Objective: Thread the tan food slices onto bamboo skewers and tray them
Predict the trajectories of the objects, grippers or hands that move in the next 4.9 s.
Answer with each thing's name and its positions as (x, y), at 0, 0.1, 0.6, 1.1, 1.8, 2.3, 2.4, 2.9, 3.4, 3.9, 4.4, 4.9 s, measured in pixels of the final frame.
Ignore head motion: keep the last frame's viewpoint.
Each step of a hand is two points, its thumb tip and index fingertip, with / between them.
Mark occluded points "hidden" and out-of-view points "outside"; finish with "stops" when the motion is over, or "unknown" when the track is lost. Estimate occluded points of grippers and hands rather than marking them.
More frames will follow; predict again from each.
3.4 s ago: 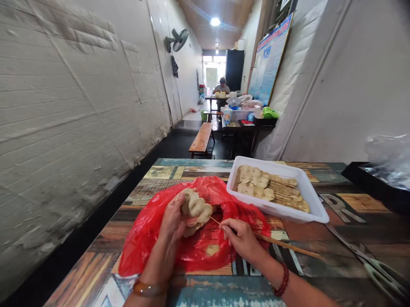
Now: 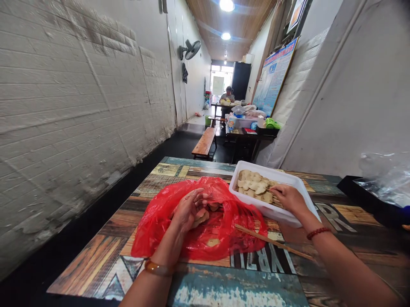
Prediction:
full skewer of tan slices: (258, 181) (258, 181) (230, 198) (223, 202) (230, 198) (238, 188) (250, 181) (256, 184) stops
bundle of bamboo skewers: (274, 242) (274, 242) (274, 242) (274, 242) (274, 242) (274, 242) (274, 242) (274, 242) (274, 242) (273, 240) (276, 238) (282, 251)
left hand: (200, 191)/(202, 190) (200, 192)/(203, 190) (198, 194)/(209, 195) (203, 199)/(208, 199) (209, 203)/(214, 197) (208, 199)/(211, 195) (206, 197)/(209, 193) (205, 195)/(208, 192) (204, 195)/(207, 191) (207, 212)/(210, 205) (195, 263)/(201, 250) (217, 265)/(219, 254)

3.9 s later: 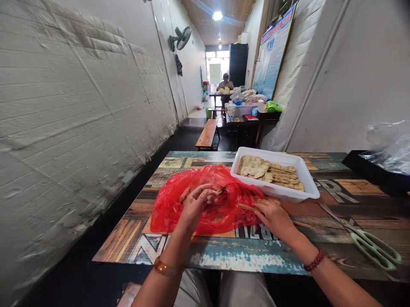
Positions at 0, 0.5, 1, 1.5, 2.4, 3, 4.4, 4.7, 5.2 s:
bundle of bamboo skewers: (274, 216) (277, 214) (281, 223) (277, 242) (271, 211) stops
single bamboo skewer: hidden hidden hidden hidden (192, 242) (226, 282) (230, 210) (227, 206) (234, 221)
left hand: (209, 193)/(211, 187) (201, 232)/(206, 224) (220, 232)/(221, 225) (225, 272)/(221, 277) (147, 304)/outside (175, 271)/(172, 289) (207, 186)/(206, 190) (207, 188)/(209, 190) (205, 186)/(205, 185)
right hand: (256, 211)/(252, 207) (258, 212)/(258, 208) (246, 230)/(242, 223) (245, 265)/(244, 260) (256, 214)/(250, 206) (214, 276)/(201, 280) (222, 191)/(219, 197) (222, 193)/(217, 192) (222, 199)/(218, 200)

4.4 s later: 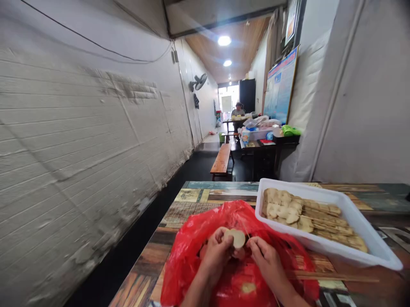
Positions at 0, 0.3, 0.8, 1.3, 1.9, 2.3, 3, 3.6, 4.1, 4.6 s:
single bamboo skewer: (265, 273) (259, 263) (274, 296) outside outside outside (272, 305) (270, 304) stops
tan oval food slice: (236, 239) (236, 238) (229, 232) (230, 233) (230, 232) (229, 231) (230, 232) stops
left hand: (232, 234)/(231, 237) (233, 235)/(234, 237) (229, 232)/(229, 229) (229, 234)/(228, 228) (228, 234)/(227, 229) (227, 233)/(226, 228) (230, 234)/(231, 232) (231, 237)/(230, 230) (230, 238)/(232, 233) (229, 237)/(231, 236)
right hand: (251, 241)/(247, 248) (250, 242)/(244, 238) (253, 254)/(247, 253) (247, 264)/(238, 255) (245, 265)/(237, 256) (246, 264)/(236, 256) (246, 261)/(237, 254) stops

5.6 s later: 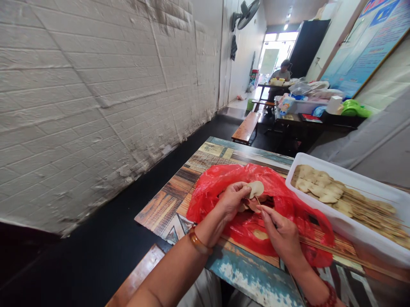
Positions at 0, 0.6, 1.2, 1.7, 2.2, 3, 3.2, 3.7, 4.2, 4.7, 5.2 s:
single bamboo skewer: (279, 247) (279, 248) (279, 244) (279, 245) (279, 247) (277, 246) (278, 246) (283, 246) (304, 248) (301, 242) (294, 243)
tan oval food slice: (255, 189) (257, 190) (257, 189) (259, 189) (261, 190) (255, 188) (258, 191) (263, 197) (282, 191) (279, 191) (273, 196)
left hand: (252, 187)/(252, 192) (255, 189)/(254, 193) (255, 188)/(254, 190) (257, 190)/(255, 193) (259, 189)/(263, 191) (255, 186)/(259, 192) (257, 189)/(263, 194) (265, 195)/(267, 203) (256, 193)/(256, 194) (251, 202)/(253, 201) (248, 181)/(245, 182)
right hand: (264, 214)/(256, 207) (263, 212)/(256, 205) (263, 211)/(255, 204) (265, 209)/(256, 206) (264, 209)/(257, 211) (262, 212)/(256, 214) (262, 211)/(256, 214) (265, 208)/(260, 215) (288, 203)/(281, 208) (284, 204)/(276, 207) (279, 209)/(271, 212)

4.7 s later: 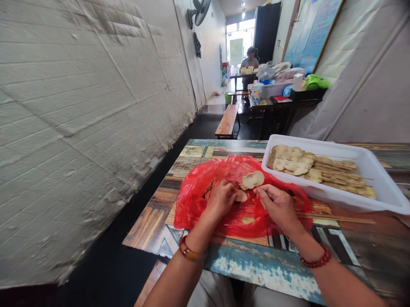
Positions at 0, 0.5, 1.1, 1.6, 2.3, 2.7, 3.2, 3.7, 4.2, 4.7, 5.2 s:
single bamboo skewer: (278, 221) (272, 223) (265, 229) stops
tan oval food slice: (253, 179) (249, 185) (240, 196) stops
left hand: (235, 195)/(236, 193) (223, 178)/(222, 179) (223, 180)/(220, 172) (223, 179)/(220, 171) (227, 181)/(224, 172) (227, 182)/(225, 171) (229, 184)/(224, 168) (224, 178)/(225, 174) (224, 180)/(228, 180) stops
right hand: (259, 190)/(255, 195) (255, 196)/(251, 200) (245, 207)/(244, 210) (244, 207)/(244, 213) (244, 205)/(242, 208) stops

